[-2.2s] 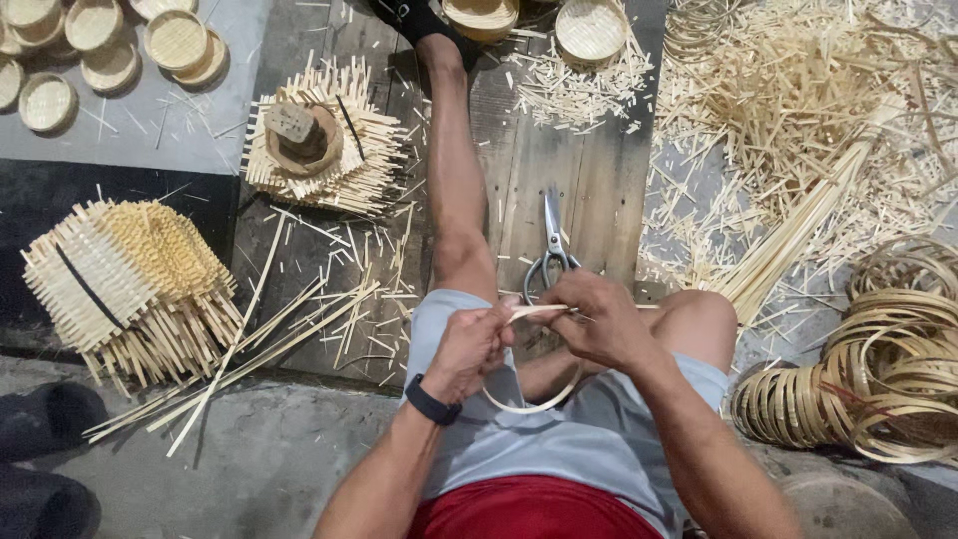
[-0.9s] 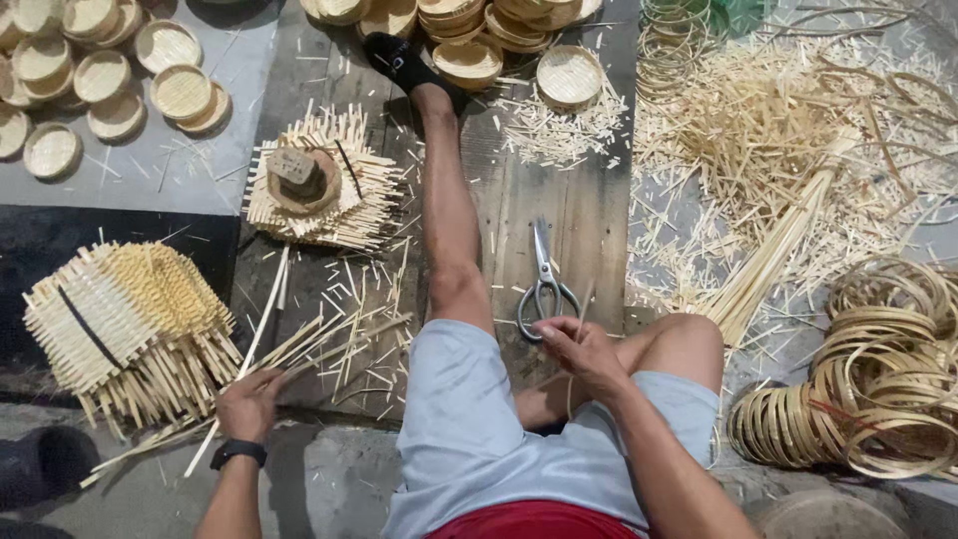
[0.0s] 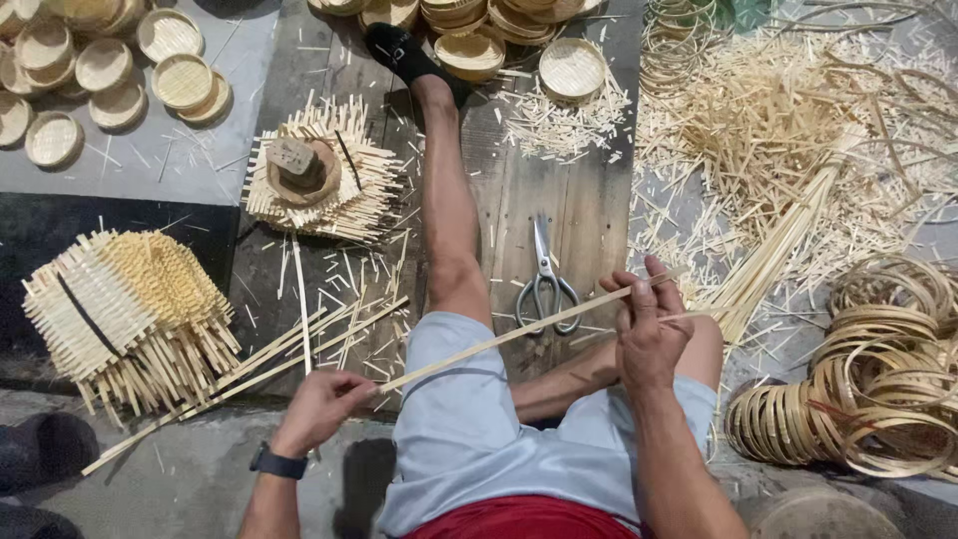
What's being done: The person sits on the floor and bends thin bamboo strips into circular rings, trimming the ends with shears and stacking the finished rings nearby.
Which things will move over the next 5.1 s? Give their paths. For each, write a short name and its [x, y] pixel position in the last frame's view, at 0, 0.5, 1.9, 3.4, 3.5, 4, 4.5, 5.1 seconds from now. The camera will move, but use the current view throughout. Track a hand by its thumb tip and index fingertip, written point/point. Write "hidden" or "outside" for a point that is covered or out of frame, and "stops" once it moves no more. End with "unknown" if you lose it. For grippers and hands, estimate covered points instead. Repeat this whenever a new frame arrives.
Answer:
flat bamboo strip: [516, 334] [434, 352] [431, 350] [483, 298] [484, 299] [517, 323] [485, 313] [555, 348]
left hand: [370, 386]/[373, 385] [315, 310]/[343, 314] [442, 328]/[432, 346] [465, 331]/[479, 334] [465, 333]/[480, 335] [489, 349]/[498, 363] [499, 356]/[499, 354] [529, 391]/[542, 395]
right hand: [642, 286]/[648, 260] [522, 307]/[526, 334] [482, 348]/[437, 338] [516, 335]/[518, 332] [516, 338]/[521, 337] [518, 326]/[521, 325] [515, 344]/[515, 323] [514, 308]/[525, 319]

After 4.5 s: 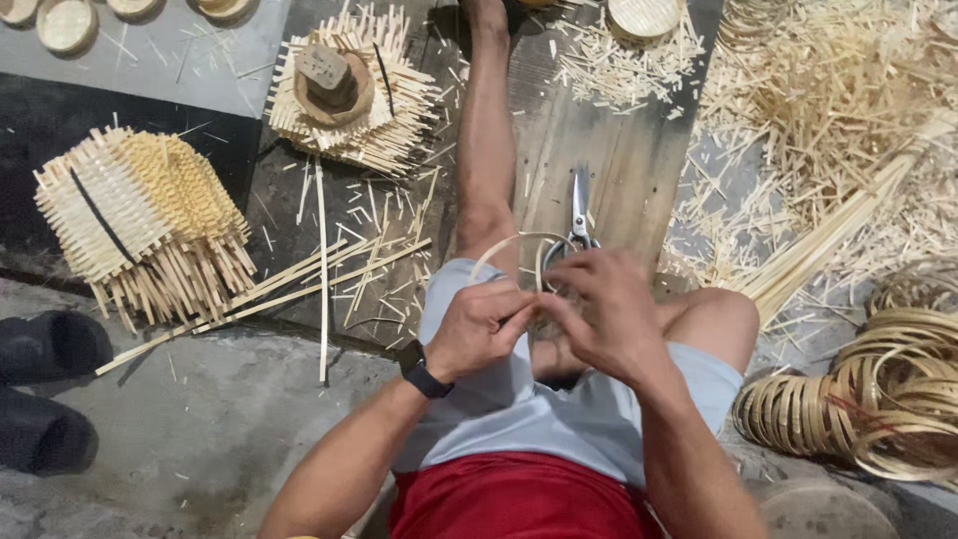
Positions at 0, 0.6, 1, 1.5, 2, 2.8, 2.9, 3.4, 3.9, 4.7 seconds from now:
flat bamboo strip: [521, 266] [588, 312] [545, 276] [590, 257] [536, 226] [474, 233] [508, 266] [542, 332] [500, 271] [521, 300]
left hand: [530, 312]/[530, 310] [558, 352]/[570, 358] [510, 301]/[521, 299] [534, 276]/[547, 287] [510, 263]/[516, 253] [499, 227]/[504, 215] [523, 234]/[534, 235] [530, 283]/[530, 269] [518, 255]/[522, 256] [520, 260]/[523, 273]
right hand: [550, 302]/[553, 280] [549, 266]/[558, 278] [523, 308]/[517, 301] [591, 275]/[590, 285] [559, 285]/[551, 274] [572, 292]/[590, 254] [564, 269]/[566, 252] [564, 278]/[569, 273] [586, 293]/[574, 279] [572, 292]/[586, 288]

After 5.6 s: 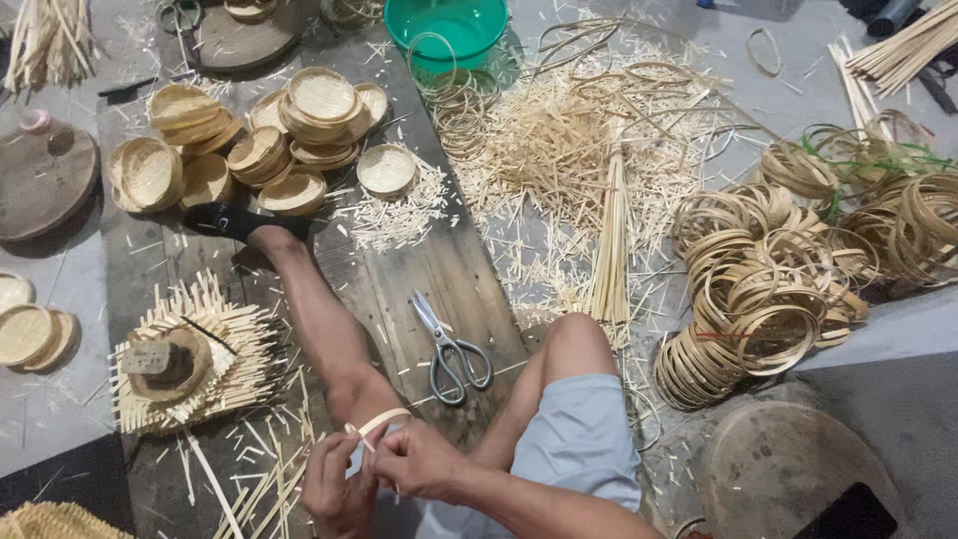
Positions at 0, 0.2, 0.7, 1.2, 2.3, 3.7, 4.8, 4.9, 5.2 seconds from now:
metal shears: [446, 349] [446, 349] [429, 363] [444, 399] [465, 453] [414, 388] stops
flat bamboo strip: [377, 434] [373, 441] [355, 438] [356, 400] [385, 408] [446, 510] [420, 473] [413, 486] hidden
left hand: [367, 440]/[352, 437] [359, 442]/[343, 442] [305, 444]/[310, 431] [344, 427]/[349, 420] [385, 417]/[388, 414] [381, 427]/[413, 479] [375, 438]/[371, 462] [363, 453]/[373, 472] outside
right hand: [366, 463]/[388, 482] [375, 498]/[396, 502] [445, 385]/[458, 375] [457, 433]/[451, 424] [470, 476]/[484, 476] [419, 482]/[400, 470] [422, 402]/[441, 427] [423, 425]/[428, 445] [430, 327]/[428, 342]

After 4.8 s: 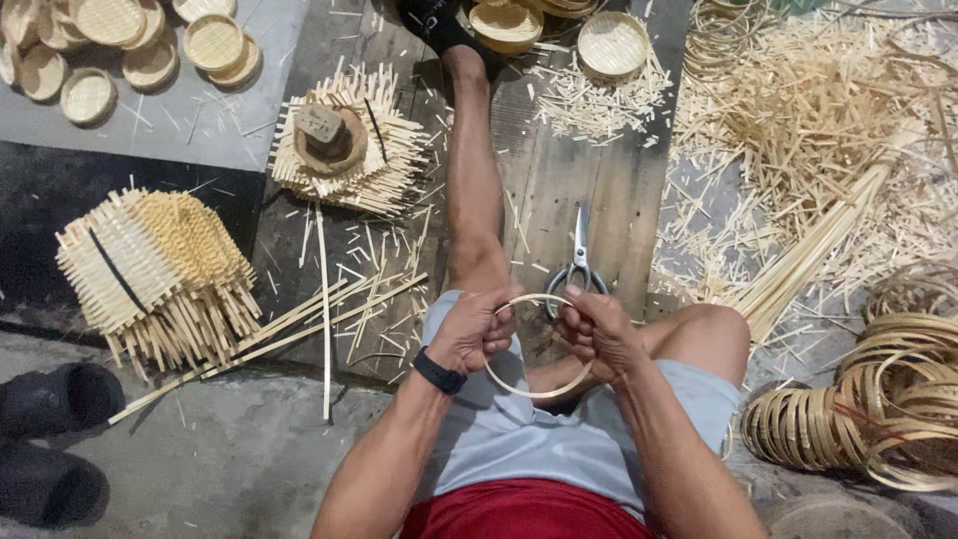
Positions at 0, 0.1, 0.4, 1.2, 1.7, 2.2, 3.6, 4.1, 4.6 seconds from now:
flat bamboo strip: [325, 311] [325, 311] [325, 311] [335, 316] [454, 277] [436, 305] [386, 324] [415, 333] [431, 338]
left hand: [513, 290]/[501, 308] [495, 294]/[496, 316] [392, 318]/[363, 308] [337, 425]/[345, 430] [382, 405]/[387, 404] [292, 343]/[299, 342] [424, 306]/[423, 318] [452, 322]/[449, 333] [457, 339]/[459, 355]
right hand: [573, 287]/[578, 321] [563, 309]/[555, 327] [627, 221]/[612, 233] [524, 240]/[532, 237] [554, 203]/[544, 204] [593, 253]/[580, 237] [478, 316]/[436, 307] [472, 327]/[465, 306] [467, 341]/[462, 327]

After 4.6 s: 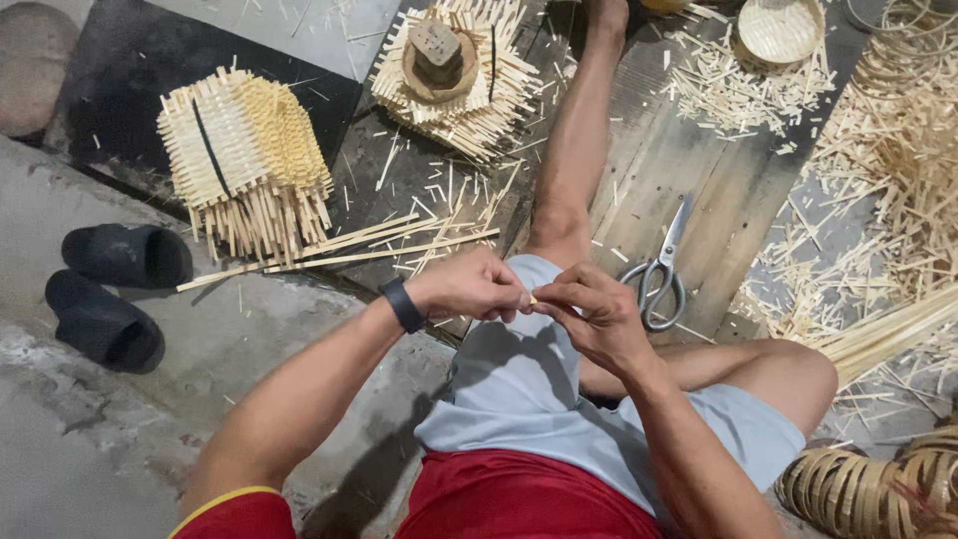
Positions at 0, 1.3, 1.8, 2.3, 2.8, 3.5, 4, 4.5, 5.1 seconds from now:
flat bamboo strip: [530, 302] [590, 280] [579, 271] [636, 316] [614, 299] [666, 373] [576, 247] [594, 283] [576, 379]
left hand: [525, 299]/[522, 315] [557, 302]/[565, 311] [572, 308]/[573, 308] [591, 319]/[597, 338] [573, 317]/[585, 322] [613, 381]/[619, 391] [563, 303]/[594, 282] [553, 253]/[552, 253] [572, 303]/[584, 311]
right hand: [538, 304]/[538, 289] [589, 317]/[573, 331] [631, 305]/[644, 288] [631, 324]/[623, 323] [582, 325]/[574, 299] [640, 324]/[624, 343] [577, 327]/[580, 316] [645, 349]/[642, 340] [594, 304]/[593, 305]

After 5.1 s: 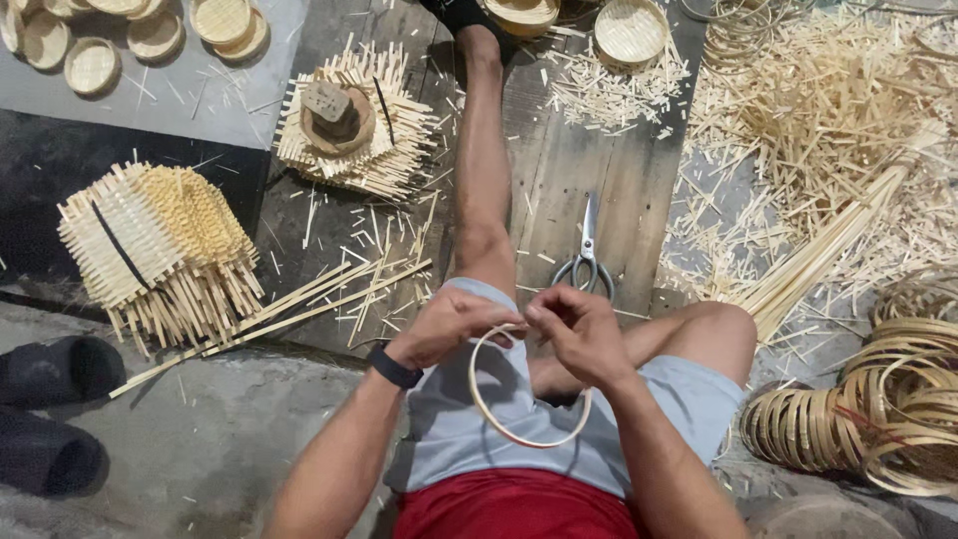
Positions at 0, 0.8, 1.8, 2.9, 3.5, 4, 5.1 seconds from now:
flat bamboo strip: [530, 386] [488, 309] [498, 334] [512, 363] [513, 371] [506, 352] [538, 345]
left hand: [507, 315]/[521, 319] [531, 315]/[543, 316] [536, 317]/[545, 317] [539, 325]/[540, 323] [527, 323]/[543, 336] [526, 300]/[541, 320] [542, 293]/[542, 308]
right hand: [531, 311]/[532, 312] [560, 313]/[552, 307] [553, 319]/[553, 319] [563, 323]/[576, 316] [555, 337]/[575, 333] [553, 330]/[556, 320] [562, 318]/[559, 304]

